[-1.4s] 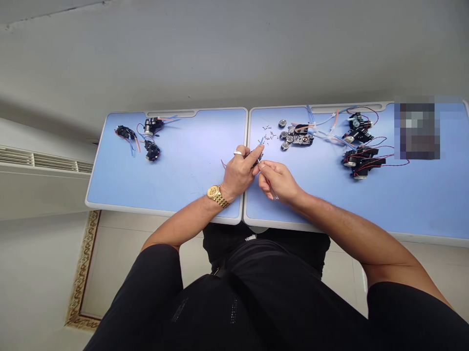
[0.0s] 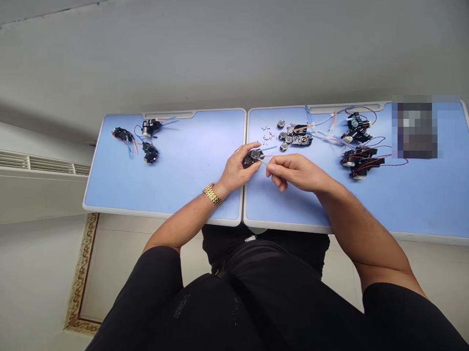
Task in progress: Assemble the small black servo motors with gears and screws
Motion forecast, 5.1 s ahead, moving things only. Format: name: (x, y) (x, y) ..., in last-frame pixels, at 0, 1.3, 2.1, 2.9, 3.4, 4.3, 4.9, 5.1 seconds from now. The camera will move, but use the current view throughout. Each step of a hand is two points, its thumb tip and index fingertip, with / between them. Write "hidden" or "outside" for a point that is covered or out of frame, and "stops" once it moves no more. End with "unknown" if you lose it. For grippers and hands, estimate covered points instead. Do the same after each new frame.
black servo motor with blue and orange tubes: (252, 158) (258, 171) (258, 171) (256, 171) (257, 173) (258, 175) (256, 171) (257, 170)
small thin screwdriver: (266, 165) (271, 158) (269, 171) (267, 173) stops
left hand: (258, 163)/(259, 147) (260, 177)/(267, 168) (263, 176)/(273, 167) (259, 175)/(271, 167) (260, 177)/(271, 166) (261, 176)/(271, 163) (259, 175)/(274, 168) (260, 175)/(272, 167)
right hand: (263, 168)/(269, 178) (270, 176)/(272, 172) stops

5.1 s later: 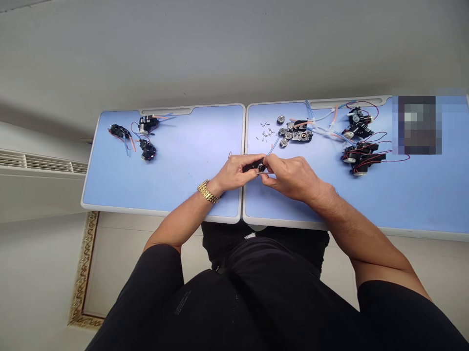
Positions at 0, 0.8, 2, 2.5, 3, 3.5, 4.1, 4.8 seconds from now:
black servo motor with blue and orange tubes: (256, 167) (257, 169) (256, 166) (257, 169) (256, 168) (256, 160) (252, 157) (253, 155)
small thin screwdriver: (265, 173) (268, 174) (266, 173) (267, 172) (265, 175) (283, 149) (268, 154) (264, 155)
left hand: (259, 172)/(271, 164) (262, 173)/(270, 168) (258, 172)/(269, 164) (261, 172)/(270, 159) (260, 173)/(271, 160) (261, 166)/(265, 155) (253, 152)/(262, 150) (253, 151)/(262, 144)
right hand: (266, 172)/(266, 170) (269, 173)/(269, 174) (267, 171)/(267, 169) (268, 172)/(267, 168) (267, 174)/(267, 171) (266, 160)/(266, 161) (276, 159)/(272, 164) (269, 161)/(268, 168)

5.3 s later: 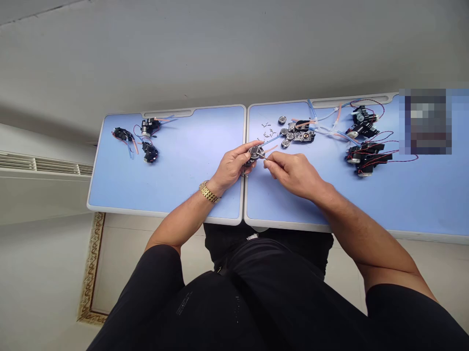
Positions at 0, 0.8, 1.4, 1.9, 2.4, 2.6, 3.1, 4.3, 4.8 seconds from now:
black servo motor with blue and orange tubes: (254, 156) (255, 165) (254, 168) (253, 167) (256, 168) (256, 167) (255, 164) (258, 155) (252, 152)
small thin screwdriver: (265, 159) (267, 168) (265, 167) (267, 166) (268, 167) (267, 165) (268, 158) hidden (320, 125)
small round gear: hidden hidden hidden hidden hidden hidden (268, 164) (302, 153) (279, 150)
left hand: (253, 153)/(263, 143) (260, 168)/(271, 161) (258, 171)/(271, 160) (259, 171)/(272, 158) (263, 171)/(274, 162) (263, 170)/(274, 159) (260, 168)/(269, 153) (258, 159)/(263, 146) (251, 144)/(256, 145)
right hand: (268, 164)/(270, 173) (267, 170)/(265, 166) (268, 171)/(263, 170) (269, 170)/(263, 170) (269, 171)/(264, 170) (268, 170)/(263, 166) (267, 169)/(268, 166) (304, 158)/(304, 153) (306, 139)/(304, 133)

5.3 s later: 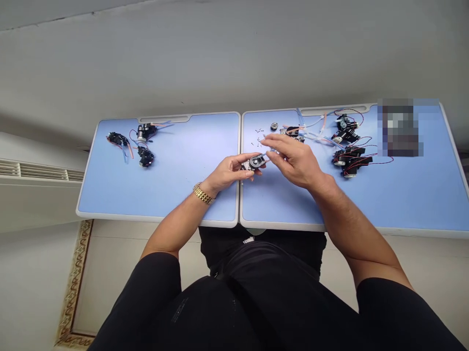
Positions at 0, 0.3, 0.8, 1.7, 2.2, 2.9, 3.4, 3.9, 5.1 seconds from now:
small thin screwdriver: (288, 145) (276, 153) (281, 155) (280, 154) (280, 154) (280, 154) (280, 154) (279, 156) (277, 158)
right hand: (269, 154)/(259, 147) (267, 162)/(268, 166) (262, 169)/(267, 171) (259, 170)/(267, 170) (260, 170)/(268, 170) (259, 167)/(266, 168) (263, 165)/(264, 168) (259, 170)/(267, 173) (258, 172)/(268, 174)

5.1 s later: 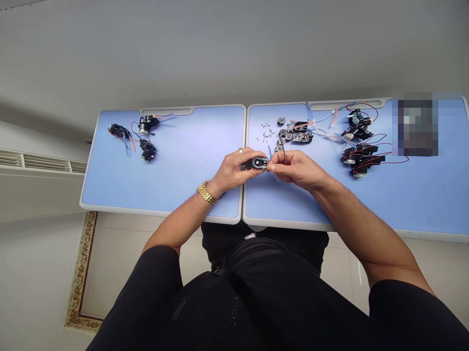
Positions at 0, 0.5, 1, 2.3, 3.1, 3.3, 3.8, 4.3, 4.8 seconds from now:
small thin screwdriver: (284, 154) (284, 154) (286, 149) (275, 137) (265, 160) (265, 159) (262, 162) stops
left hand: (266, 172)/(267, 160) (265, 172)/(267, 160) (263, 168)/(264, 155) (263, 168)/(255, 154) (266, 164)/(262, 155) (264, 162)/(261, 154) (262, 160)/(260, 154) (257, 158)/(257, 155) (258, 157)/(259, 155)
right hand: (263, 169)/(274, 170) (263, 169)/(273, 170) (266, 162)/(270, 168) (281, 151)/(271, 147) (274, 167)/(265, 167) (273, 169)/(265, 167) (267, 167)/(266, 171) (262, 168)/(261, 175) (265, 165)/(263, 171)

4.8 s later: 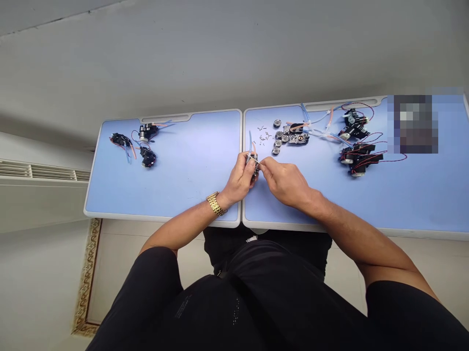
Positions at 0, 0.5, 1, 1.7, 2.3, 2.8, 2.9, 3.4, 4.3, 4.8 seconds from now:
black servo motor with blue and orange tubes: (252, 164) (247, 157) (252, 163) (257, 156) (250, 166) (250, 166) (251, 168) (253, 173) stops
small thin screwdriver: (258, 163) (261, 157) (262, 149) (268, 150) (263, 163) (260, 168) (260, 168) (260, 174) (255, 174) (255, 175)
left hand: (255, 161)/(256, 158) (257, 161)/(253, 152) (260, 169)/(263, 159) (260, 173)/(259, 150) (266, 181)/(256, 160) (261, 173)/(264, 156) (260, 174)/(265, 157) (263, 182)/(267, 163) (260, 178)/(258, 170) (258, 182)/(262, 169)
right hand: (263, 168)/(261, 174) (269, 163)/(264, 167) (271, 158)/(267, 162) (266, 164)/(271, 168) (260, 171)/(268, 179) (267, 170)/(264, 175) (268, 170)/(264, 175) (269, 174)/(268, 180) (259, 176)/(263, 186) (263, 177)/(266, 185)

